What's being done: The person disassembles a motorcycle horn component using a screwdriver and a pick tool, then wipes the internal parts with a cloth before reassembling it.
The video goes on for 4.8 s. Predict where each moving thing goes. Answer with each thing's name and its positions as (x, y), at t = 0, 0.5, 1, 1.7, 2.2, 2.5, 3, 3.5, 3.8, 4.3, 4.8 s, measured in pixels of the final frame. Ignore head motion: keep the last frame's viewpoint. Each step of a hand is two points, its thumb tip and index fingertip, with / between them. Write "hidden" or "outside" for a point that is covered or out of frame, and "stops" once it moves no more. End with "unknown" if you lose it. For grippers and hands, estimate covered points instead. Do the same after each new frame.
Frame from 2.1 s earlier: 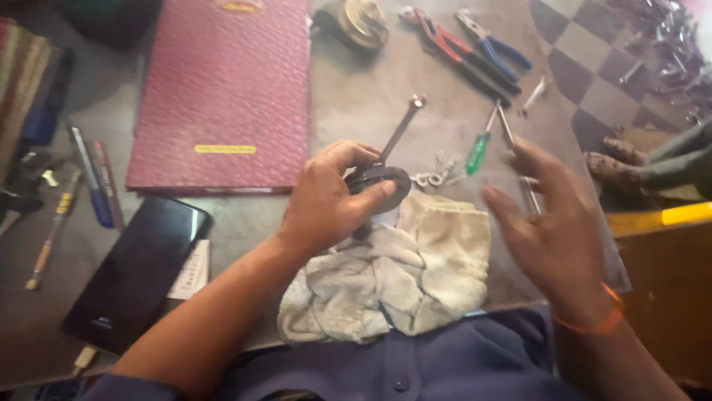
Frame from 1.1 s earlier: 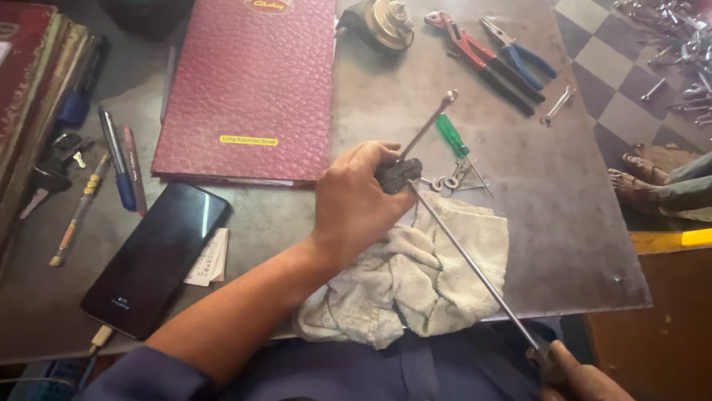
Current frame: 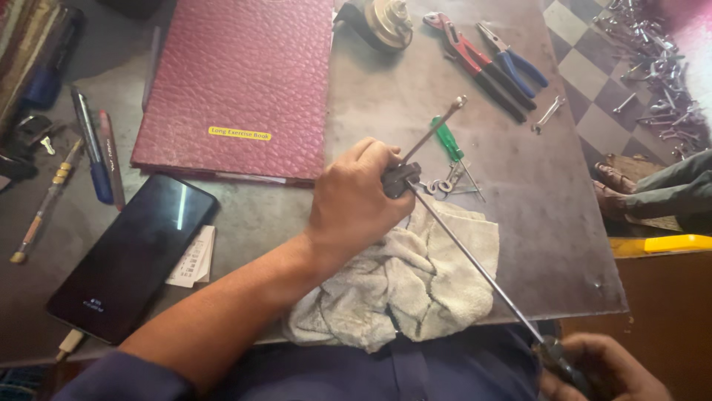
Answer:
right hand: (550, 385)/(553, 345) (555, 355)/(567, 341) (569, 348)/(555, 366) (571, 359)/(572, 356) (563, 373)/(565, 354) (584, 351)/(585, 351) (565, 355)/(554, 363) (580, 384)/(578, 341) (589, 365)/(579, 340) (604, 375)/(574, 346) (574, 370)/(543, 347)

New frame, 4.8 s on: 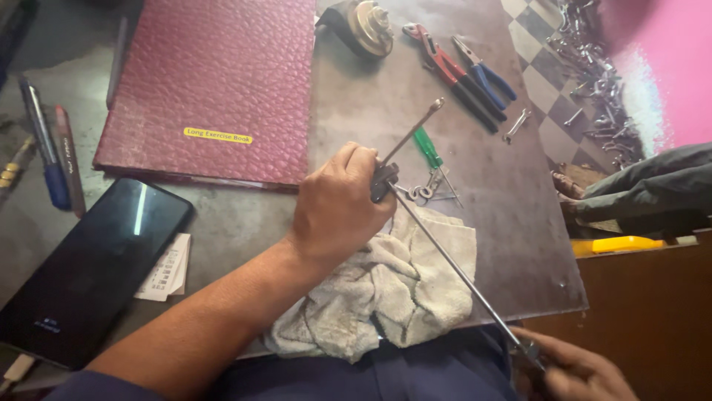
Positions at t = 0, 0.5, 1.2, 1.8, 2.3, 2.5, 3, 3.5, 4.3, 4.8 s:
round black motorcycle horn: (382, 182) (370, 181) (410, 233) (409, 182) (407, 223) (406, 224) (404, 230) (402, 234) (401, 225) (407, 232)
long dark-handled screwdriver: (476, 292) (555, 282) (520, 224) (481, 157) stops
small steel spanner: (412, 131) (350, 101) (420, 143) (474, 184) (449, 191) (446, 190) (481, 200) (462, 202) (456, 194) (470, 195)
left hand: (389, 182)/(376, 162) (386, 170)/(363, 153) (418, 220)/(410, 191) (400, 193)/(392, 151) (411, 237)/(413, 199) (412, 234)/(413, 200) (407, 234)/(409, 212) (410, 239)/(411, 210) (403, 235)/(415, 210) (416, 245)/(411, 208)
right hand: (544, 366)/(515, 346) (575, 339)/(555, 296) (431, 133)/(415, 128) (459, 197)/(452, 183) (441, 206)/(443, 195) (435, 204)/(435, 194) (484, 203)/(489, 190) (471, 199)/(467, 191) (465, 189)/(465, 160) (478, 192)/(496, 170)

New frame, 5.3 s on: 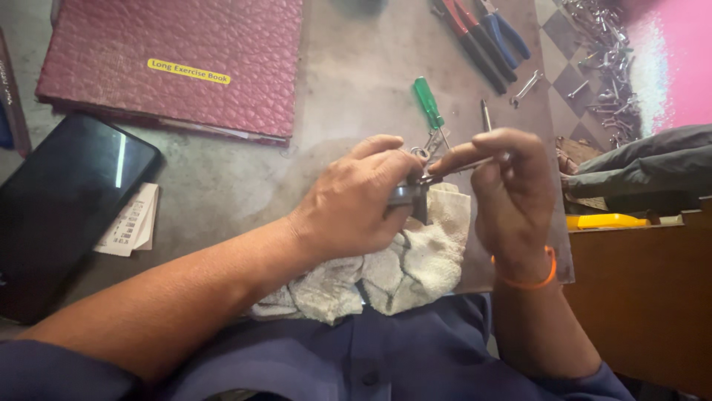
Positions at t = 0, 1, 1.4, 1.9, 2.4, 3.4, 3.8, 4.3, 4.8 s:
round black motorcycle horn: (405, 194) (407, 201) (404, 202) (405, 204) (405, 206) (405, 200) (400, 153) stops
long dark-handled screwdriver: (486, 117) (486, 117) (486, 117) (486, 117) (486, 117) (486, 117) (554, 321) (462, 273) (479, 270)
small steel spanner: (465, 167) (465, 172) (469, 164) (455, 180) (448, 166) (430, 134) (394, 94) stops
left hand: (402, 205)/(417, 168) (408, 208)/(425, 182) (407, 215)/(417, 181) (408, 214)/(414, 181) (410, 213)/(418, 184) (417, 209)/(439, 172) (410, 166)/(419, 127) (412, 163)/(416, 120) (411, 165)/(417, 119)
right hand: (478, 169)/(480, 149) (478, 164)/(483, 149) (496, 154)/(494, 138) (482, 165)/(479, 155) (473, 146)/(466, 131) (513, 224)/(542, 194) (525, 330)/(540, 291) (475, 350)/(478, 311) (501, 347)/(494, 313)

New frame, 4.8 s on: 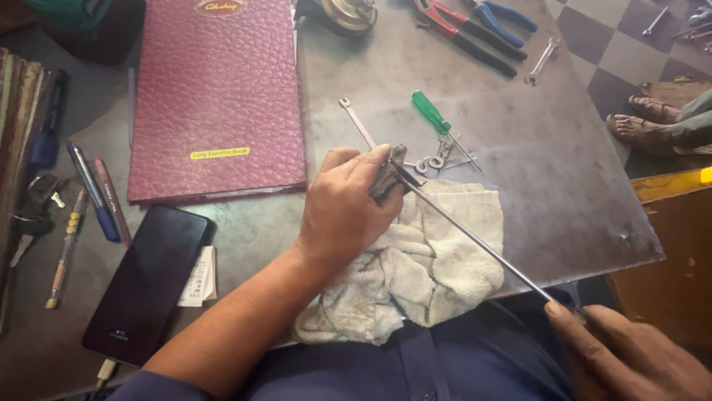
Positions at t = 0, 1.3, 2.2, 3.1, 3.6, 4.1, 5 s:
round black motorcycle horn: (386, 176) (395, 175) (383, 174) (431, 243) (389, 169) (396, 201) (296, 107)
long dark-handled screwdriver: (510, 267) (507, 267) (492, 272) (575, 232) stops
small steel spanner: (359, 126) (362, 118) (356, 118) (445, 169) (465, 188) (452, 199) (430, 217)
left hand: (395, 184)/(387, 144) (396, 181)/(396, 146) (390, 178)/(389, 144) (432, 249)/(466, 217) (371, 140)/(383, 125) (370, 175)/(392, 151) (258, 98)/(283, 76)
right hand: (574, 348)/(553, 311) (564, 328)/(561, 309) (573, 340)/(567, 315) (466, 144)/(443, 129) (465, 213)/(462, 198) (405, 228)/(413, 166) (476, 127)/(471, 110)

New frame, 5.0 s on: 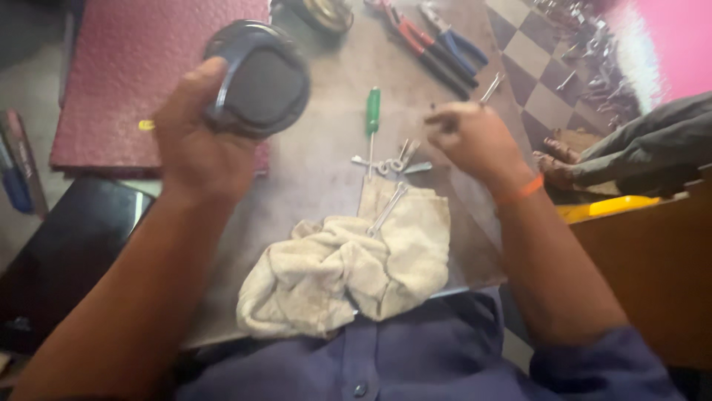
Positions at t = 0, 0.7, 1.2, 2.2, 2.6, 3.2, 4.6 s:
round black motorcycle horn: (256, 80) (282, 97) (269, 103) (314, 162) (340, 180) (341, 197) (341, 197)
long dark-handled screwdriver: (547, 225) (547, 225) (485, 162) (495, 190) (498, 199) stops
tiny metal screw: (393, 28) (393, 28) (393, 35) (391, 50) (357, 135) (349, 148) (375, 134)
left hand: (212, 63)/(242, 45) (238, 75)/(281, 80) (241, 96)/(266, 87) (327, 179)/(320, 134) (340, 172)/(338, 152) (340, 155)/(340, 146) (317, 138)/(319, 147)
right hand: (429, 134)/(425, 118) (376, 148)/(383, 112) (459, 153)/(460, 138) (395, 58)/(387, 54) (372, 150)/(362, 135) (354, 155)/(345, 142) (375, 140)/(374, 131)

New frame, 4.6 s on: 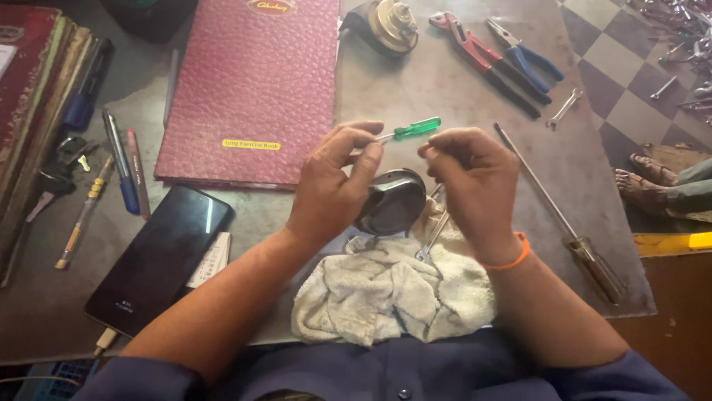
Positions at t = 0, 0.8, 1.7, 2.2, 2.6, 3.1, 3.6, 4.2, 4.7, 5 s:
round black motorcycle horn: (390, 203) (394, 198) (367, 140) (381, 140) (382, 142) (386, 136) (385, 178) (376, 202) stops
tiny metal screw: (428, 146) (502, 124) (404, 177) (412, 172) (411, 173) (415, 162) (434, 172) (447, 158) (443, 166) (427, 180)
left hand: (375, 147)/(377, 155) (400, 209)/(388, 149) (360, 139)/(348, 116) (376, 152)/(362, 120) (382, 159)/(362, 120) (389, 167)/(360, 122) (397, 181)/(374, 147) (369, 173)/(392, 154) (370, 165)/(397, 173) (377, 172)/(400, 176)
right hand: (429, 151)/(429, 142) (505, 121)/(498, 119) (422, 178)/(415, 168) (419, 174)/(415, 167) (414, 173)/(409, 164) (417, 158)/(414, 158) (428, 173)/(427, 163) (440, 163)/(435, 150) (430, 176)/(426, 160) (417, 188)/(412, 171)

